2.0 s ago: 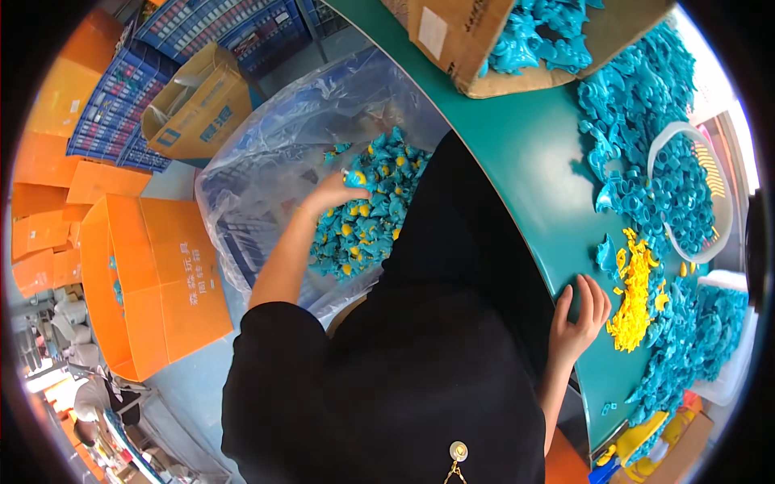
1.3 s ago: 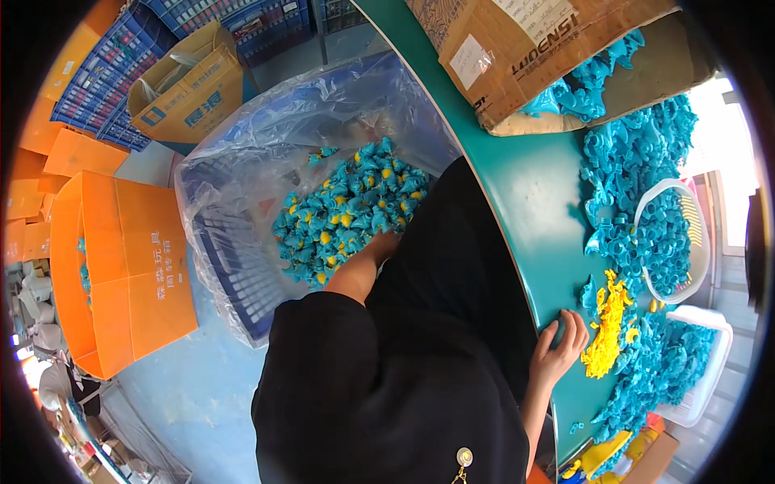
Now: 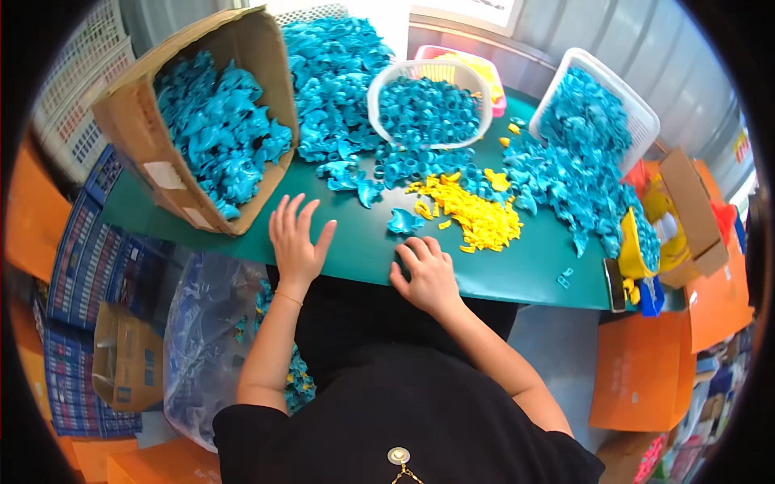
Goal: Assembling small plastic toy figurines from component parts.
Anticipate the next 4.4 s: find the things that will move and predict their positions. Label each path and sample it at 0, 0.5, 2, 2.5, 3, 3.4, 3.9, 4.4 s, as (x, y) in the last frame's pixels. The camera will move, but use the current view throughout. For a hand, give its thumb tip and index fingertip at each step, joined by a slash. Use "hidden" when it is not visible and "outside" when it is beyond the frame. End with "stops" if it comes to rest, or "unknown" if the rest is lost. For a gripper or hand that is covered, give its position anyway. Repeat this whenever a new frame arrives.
teal figurine body half: (403, 223) (403, 223) (427, 270) (429, 270) (429, 283) stops
small yellow ridged spine piece: hidden hidden (479, 262) (457, 265) (433, 268) stops
left hand: (334, 225)/(316, 203) (332, 222)/(317, 207) (425, 302)/(423, 249) (427, 295)/(426, 244) (422, 305)/(430, 254) stops
right hand: (396, 267)/(400, 250) (396, 267)/(402, 250) (489, 265)/(487, 255) (467, 273)/(457, 255) (441, 277)/(441, 265) (447, 276)/(442, 262) (483, 222)/(475, 210) (485, 205)/(482, 193)

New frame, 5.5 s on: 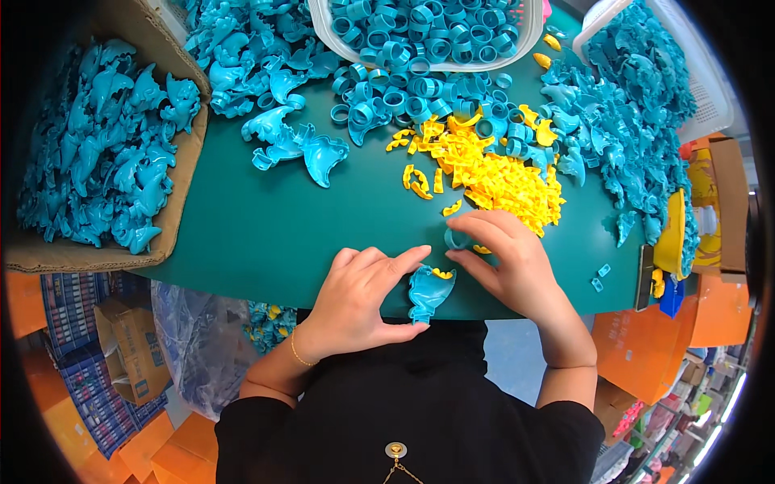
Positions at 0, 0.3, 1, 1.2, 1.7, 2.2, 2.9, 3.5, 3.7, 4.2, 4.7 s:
teal figurine body half: (429, 292) (430, 292) (430, 292) (430, 292) (429, 282) (428, 279) (420, 293) (414, 259) (412, 263) (429, 249) (417, 258)
small yellow ridged spine piece: (442, 273) (442, 275) (442, 274) (442, 273) (439, 262) (438, 258) (430, 275) (422, 239) (419, 243) (443, 229) (439, 228)
teal plastic ring: (457, 238) (441, 235) stops
small metal eyelet pin: hidden hidden hidden hidden (446, 175) (422, 252) (411, 235) (403, 222) (399, 226) (422, 210) hidden
yellow oval belly piece: (544, 132) (544, 132) (544, 132) (544, 132) (544, 132) (544, 132) (544, 132) (544, 132) (530, 123) (542, 117) (425, 237)
left hand: (418, 323)/(429, 246) (417, 323)/(430, 249) (418, 325)/(431, 252) (419, 324)/(430, 251) (419, 315)/(421, 231) (420, 314)/(414, 225) (406, 327)/(421, 256) (409, 295)/(413, 230) (407, 299)/(411, 234) (416, 286)/(430, 221) (414, 285)/(422, 218)
right hand: (452, 265)/(454, 230) (469, 213)/(468, 189) (450, 157)/(449, 151) (447, 159)/(446, 153) (456, 182)/(458, 175) (431, 253)/(425, 248) (420, 262)/(413, 251) (547, 134)/(539, 116) (513, 124)/(518, 123) (553, 145)/(543, 112) (440, 266)/(445, 256)

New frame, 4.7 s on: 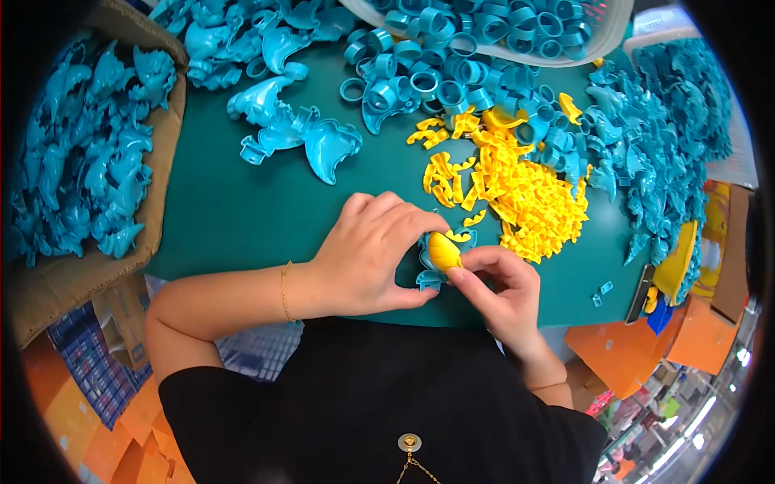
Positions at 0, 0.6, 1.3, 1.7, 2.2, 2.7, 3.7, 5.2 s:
teal figurine body half: (430, 266) (423, 279) (424, 286) (436, 268) (434, 267) (443, 259) (444, 259) (430, 277)
small yellow ridged spine piece: (458, 236) (447, 245) (447, 245) (446, 247) (444, 246) (453, 239) (454, 240) hidden
teal plastic ring: (460, 248) (460, 248) (460, 248) (460, 248) (488, 215) stops
yellow oval belly piece: (443, 252) (433, 266) (427, 266) (422, 266) (419, 265) (424, 256) stops
teal figurine body half: hidden hidden hidden hidden hidden hidden (603, 129) (447, 254)
left hand: (423, 288)/(441, 228) (422, 293)/(434, 240) (422, 293)/(435, 242) (416, 293)/(434, 243) (413, 294)/(433, 241) (414, 290)/(445, 229) (415, 291)/(446, 229) (414, 291)/(449, 220)
right hand: (454, 279)/(460, 268) (442, 287)/(450, 283) (432, 285)/(444, 286) (425, 293)/(440, 286) (493, 228)/(507, 207) (606, 194)/(615, 182) (593, 143)/(606, 111) (441, 295)/(454, 238)

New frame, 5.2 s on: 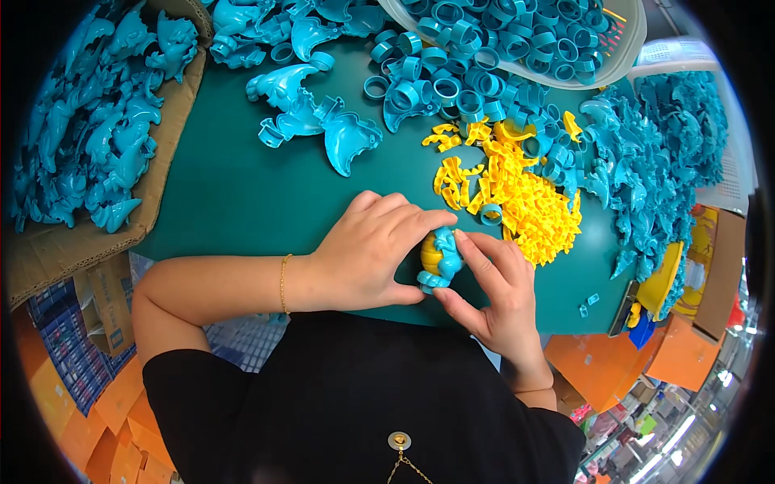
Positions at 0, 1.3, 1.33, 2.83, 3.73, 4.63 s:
teal figurine body half: (430, 276) (433, 272) (432, 272) (434, 273) (436, 276) (447, 270)
teal figurine body half: (448, 254) (452, 249) (451, 249) (448, 250) (455, 247) (461, 244)
left hand: (411, 290)/(454, 221) (424, 288)/(454, 216) (424, 289)/(453, 216) (431, 299)/(451, 217) (427, 287)/(457, 219) (440, 296)/(449, 217)
right hand: (439, 294)/(457, 239) (453, 286)/(462, 241) (452, 286)/(461, 242) (446, 291)/(450, 242) (449, 300)/(462, 260) (458, 287)/(471, 253)

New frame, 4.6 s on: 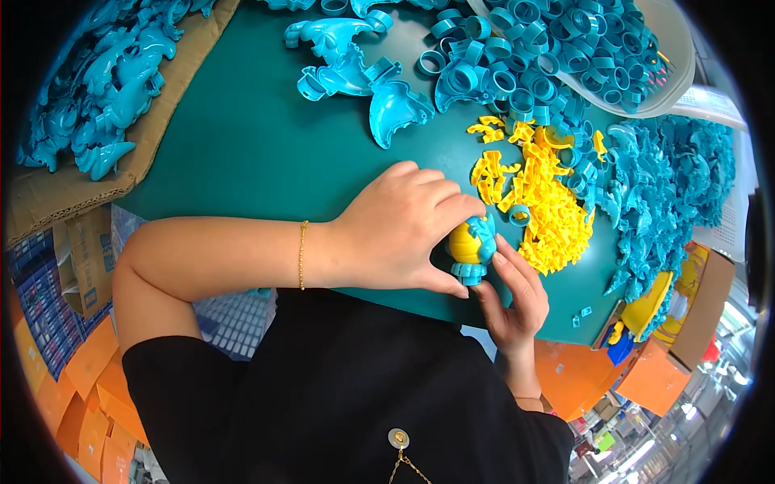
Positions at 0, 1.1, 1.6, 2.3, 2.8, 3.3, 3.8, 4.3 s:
teal figurine body half: (466, 264) (481, 284) (465, 246) (451, 259) (446, 242) (444, 245) (433, 254) (435, 251)
teal plastic ring: (518, 215) (518, 215) (518, 215) (518, 215) (507, 248) (496, 255) (476, 264) (474, 252)
small metal eyelet pin: hidden (443, 257) (495, 268) hidden hidden hidden hidden hidden
yellow oval belly piece: (464, 243) (483, 274) hidden hidden (452, 232) (450, 237) (440, 243) (443, 243)
teal figurine body half: (484, 240) (495, 258) (471, 239) (456, 255) (459, 230) (457, 234) (447, 245) (446, 244)
left hand: (456, 290)/(480, 211) (445, 293)/(498, 243) (449, 266)/(486, 223) (427, 276)/(480, 231) (443, 265)/(480, 219) (441, 270)/(474, 224) (431, 285)/(463, 239) (437, 272)/(468, 228)
right hand: (471, 283)/(493, 250) (466, 314)/(504, 256) (449, 275)/(479, 233) (443, 302)/(474, 262) (494, 261)/(514, 230) (478, 276)/(496, 244) (470, 285)/(482, 254) (460, 275)/(476, 247)

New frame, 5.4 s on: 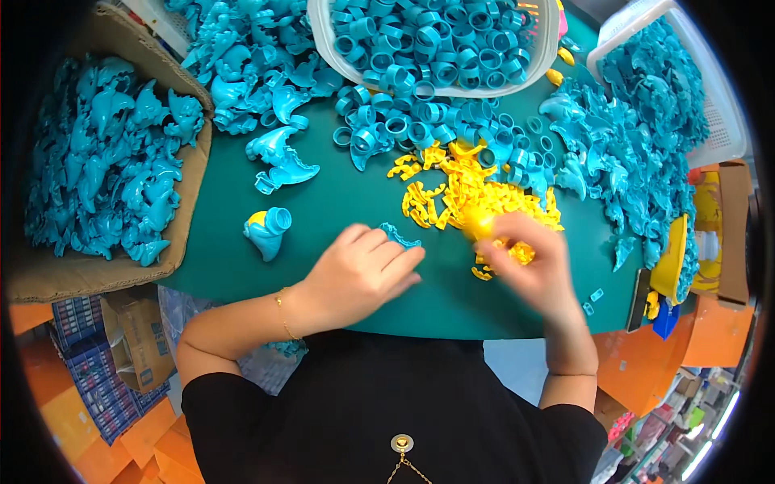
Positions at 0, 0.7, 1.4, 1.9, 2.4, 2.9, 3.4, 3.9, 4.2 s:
teal figurine body half: (398, 237) (407, 267) (414, 258) (413, 265) (414, 265) (408, 271) (407, 272) (415, 272) (415, 274)
yellow oval belly piece: (480, 224) (408, 259) (396, 255) (394, 260) (394, 260) (394, 259) (397, 257) (399, 263) (398, 264)
small yellow ridged spine piece: hidden hidden hidden hidden (430, 232) (420, 247) (419, 243) (428, 255) (428, 257)
left hand: (404, 284)/(415, 256) (398, 294)/(405, 235) (403, 292)/(406, 237) (403, 298)/(406, 239) (401, 301)/(403, 240) (402, 300)/(405, 239) (403, 298)/(406, 237) (395, 299)/(410, 243) (393, 301)/(407, 244)
right hand: (485, 250)/(484, 237) (411, 285)/(415, 278) (404, 280)/(410, 278) (431, 259)/(433, 248) (446, 245)/(447, 238) (436, 256)/(433, 248) (450, 267)/(433, 250) (456, 175)/(452, 168) (454, 227)/(446, 210)

